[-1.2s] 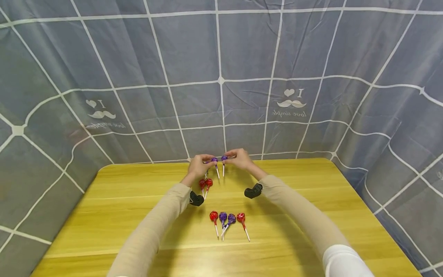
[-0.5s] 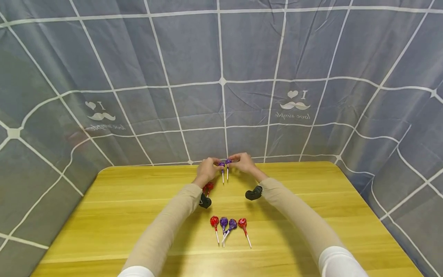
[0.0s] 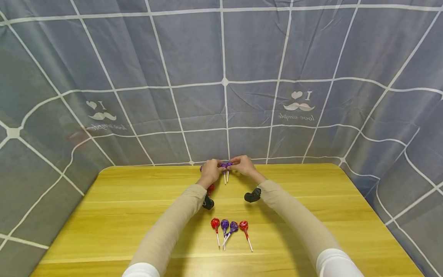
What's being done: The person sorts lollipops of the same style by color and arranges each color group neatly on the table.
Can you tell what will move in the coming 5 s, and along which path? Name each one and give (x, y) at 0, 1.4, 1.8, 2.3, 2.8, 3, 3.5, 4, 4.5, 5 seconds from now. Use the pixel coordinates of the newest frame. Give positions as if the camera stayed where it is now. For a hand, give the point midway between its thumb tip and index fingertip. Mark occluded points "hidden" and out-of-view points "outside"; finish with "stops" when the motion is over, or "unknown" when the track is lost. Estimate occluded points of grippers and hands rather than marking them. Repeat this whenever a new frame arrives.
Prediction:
left hand: (222, 166) (221, 167) (221, 166) (219, 165) (212, 171) (209, 176) (203, 192) (208, 209) (213, 219) (216, 221)
right hand: (226, 165) (227, 167) (227, 167) (231, 167) (236, 172) (239, 176) (242, 192) (246, 209) (245, 222) (239, 226)

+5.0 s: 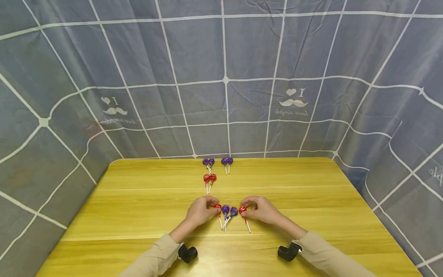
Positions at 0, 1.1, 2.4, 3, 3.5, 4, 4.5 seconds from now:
red lollipop: (217, 209) (217, 208) (218, 206) (214, 194) (219, 179) (222, 175) (224, 175)
red lollipop: (243, 210) (243, 209) (244, 209) (242, 195) (237, 183) (233, 175) (232, 174)
left hand: (218, 207) (217, 209) (218, 207) (213, 194) (219, 179) (221, 174) (224, 175)
right hand: (238, 211) (237, 212) (239, 211) (238, 197) (233, 185) (229, 177) (229, 175)

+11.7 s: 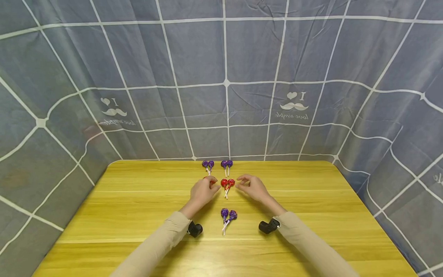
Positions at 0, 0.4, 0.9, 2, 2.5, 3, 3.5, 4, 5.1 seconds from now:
left hand: (216, 184) (214, 195) (219, 208) (225, 212) stops
right hand: (234, 184) (237, 195) (237, 208) (230, 216) (230, 215) stops

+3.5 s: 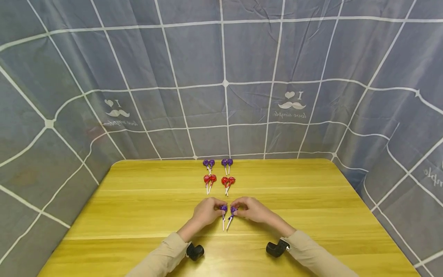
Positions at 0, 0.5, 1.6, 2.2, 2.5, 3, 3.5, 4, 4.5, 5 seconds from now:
purple lollipop: (224, 209) (223, 208) (225, 208) (227, 205) (228, 199) (228, 184) (221, 174) (219, 156) (226, 155) (232, 157)
purple lollipop: (234, 209) (234, 210) (236, 207) (239, 204) (242, 199) (244, 187) (246, 178) (246, 166) (248, 158) (247, 160)
left hand: (224, 209) (224, 209) (224, 210) (226, 207) (228, 201) (227, 186) (220, 177) (218, 158) (225, 155) (230, 157)
right hand: (229, 211) (230, 211) (232, 210) (237, 205) (240, 200) (241, 188) (244, 178) (244, 165) (247, 157) (245, 159)

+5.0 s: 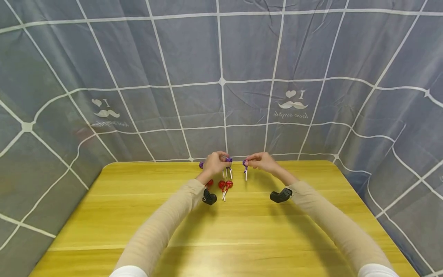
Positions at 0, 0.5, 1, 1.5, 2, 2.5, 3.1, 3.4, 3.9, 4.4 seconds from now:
purple lollipop: (229, 160) (233, 161) (236, 162) (239, 162) (240, 163) (242, 165) stops
left hand: (228, 160) (232, 161) (235, 161) (238, 162) (239, 164) (241, 165) stops

